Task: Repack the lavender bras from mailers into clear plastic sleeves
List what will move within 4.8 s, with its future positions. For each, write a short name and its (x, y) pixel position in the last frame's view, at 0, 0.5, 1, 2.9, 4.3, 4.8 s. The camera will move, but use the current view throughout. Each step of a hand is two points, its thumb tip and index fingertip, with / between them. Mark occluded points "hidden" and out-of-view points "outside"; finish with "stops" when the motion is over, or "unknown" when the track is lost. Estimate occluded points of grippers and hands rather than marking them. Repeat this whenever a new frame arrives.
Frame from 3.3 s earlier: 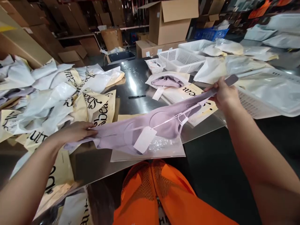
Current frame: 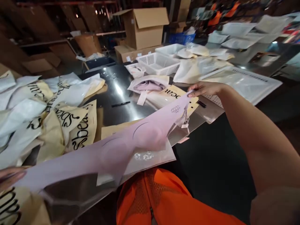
lavender bra: (129, 144) (125, 134) (121, 134) outside hidden hidden
translucent cream-edged plastic sleeve: (143, 155) (143, 155) (143, 155) (136, 146) (148, 125) (152, 124)
right hand: (189, 94)/(188, 96) (167, 86)/(170, 82) (113, 186)/(103, 182) (236, 126)/(215, 139) unknown

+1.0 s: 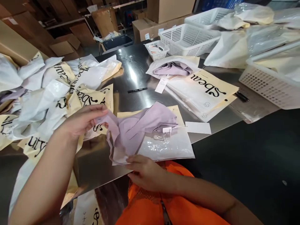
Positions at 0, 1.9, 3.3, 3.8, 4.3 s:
lavender bra: (138, 125) outside hidden hidden (172, 129)
translucent cream-edged plastic sleeve: (159, 141) (149, 136) (165, 117) (171, 117) (163, 120)
left hand: (113, 112)/(109, 113) (143, 160)/(149, 156) (148, 141)/(151, 130) (164, 139)/(166, 124) (156, 125)/(156, 112)
right hand: (128, 174)/(119, 168) outside/(269, 150) unknown

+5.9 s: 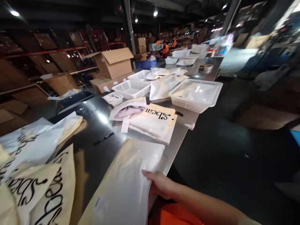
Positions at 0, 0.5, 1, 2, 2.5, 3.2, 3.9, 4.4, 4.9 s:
translucent cream-edged plastic sleeve: (127, 181) (150, 70) (161, 81) stops
translucent cream-edged plastic sleeve: outside outside outside outside (127, 182) (127, 181) (122, 195) outside (113, 178)
right hand: (144, 170)/(144, 178) (163, 62)/(156, 62) (135, 180)/(130, 175) (128, 155)/(121, 160) (161, 150)/(162, 145) outside (133, 203)/(127, 194) (150, 214)/(165, 216) (187, 180)/(185, 177)

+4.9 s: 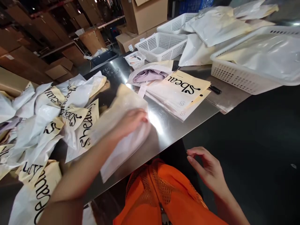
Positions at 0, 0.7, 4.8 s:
translucent cream-edged plastic sleeve: (120, 131) (137, 127) (131, 147)
left hand: (149, 119)/(149, 123) (128, 145)/(130, 147) (124, 168)/(123, 158)
right hand: (189, 157)/(188, 154) (160, 149)/(161, 148) (125, 121)/(124, 117)

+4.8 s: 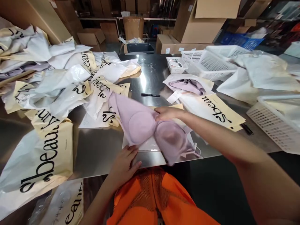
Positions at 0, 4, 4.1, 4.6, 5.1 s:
lavender bra: (155, 128) (146, 132) (150, 134) (158, 134) (181, 107)
left hand: (139, 161)/(138, 150) (113, 115)/(103, 117) (121, 113)/(112, 115) (154, 109)/(151, 115) (117, 131)/(118, 132)

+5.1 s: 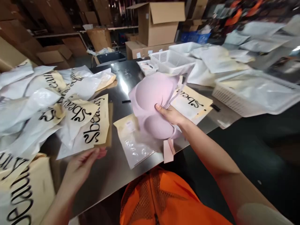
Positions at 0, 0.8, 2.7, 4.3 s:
lavender bra: (157, 106) (211, 107) (146, 143) (147, 145)
translucent cream-edged plastic sleeve: (134, 141) (143, 130) (145, 123) (152, 127)
left hand: (102, 148)/(104, 148) (146, 145)/(146, 149) (135, 146)/(136, 147) (127, 138)/(124, 127)
right hand: (154, 106)/(150, 106) (235, 96)/(217, 97) (154, 127)/(153, 127) (159, 146)/(155, 148)

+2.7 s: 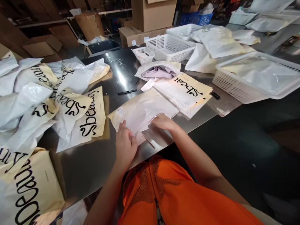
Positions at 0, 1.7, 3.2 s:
translucent cream-edged plastic sleeve: (141, 112) (148, 116) (163, 119)
left hand: (131, 137)/(132, 137) (122, 130)/(119, 118) (139, 154)/(134, 161)
right hand: (149, 116)/(149, 117) (155, 136)/(151, 138) (139, 153)/(140, 170)

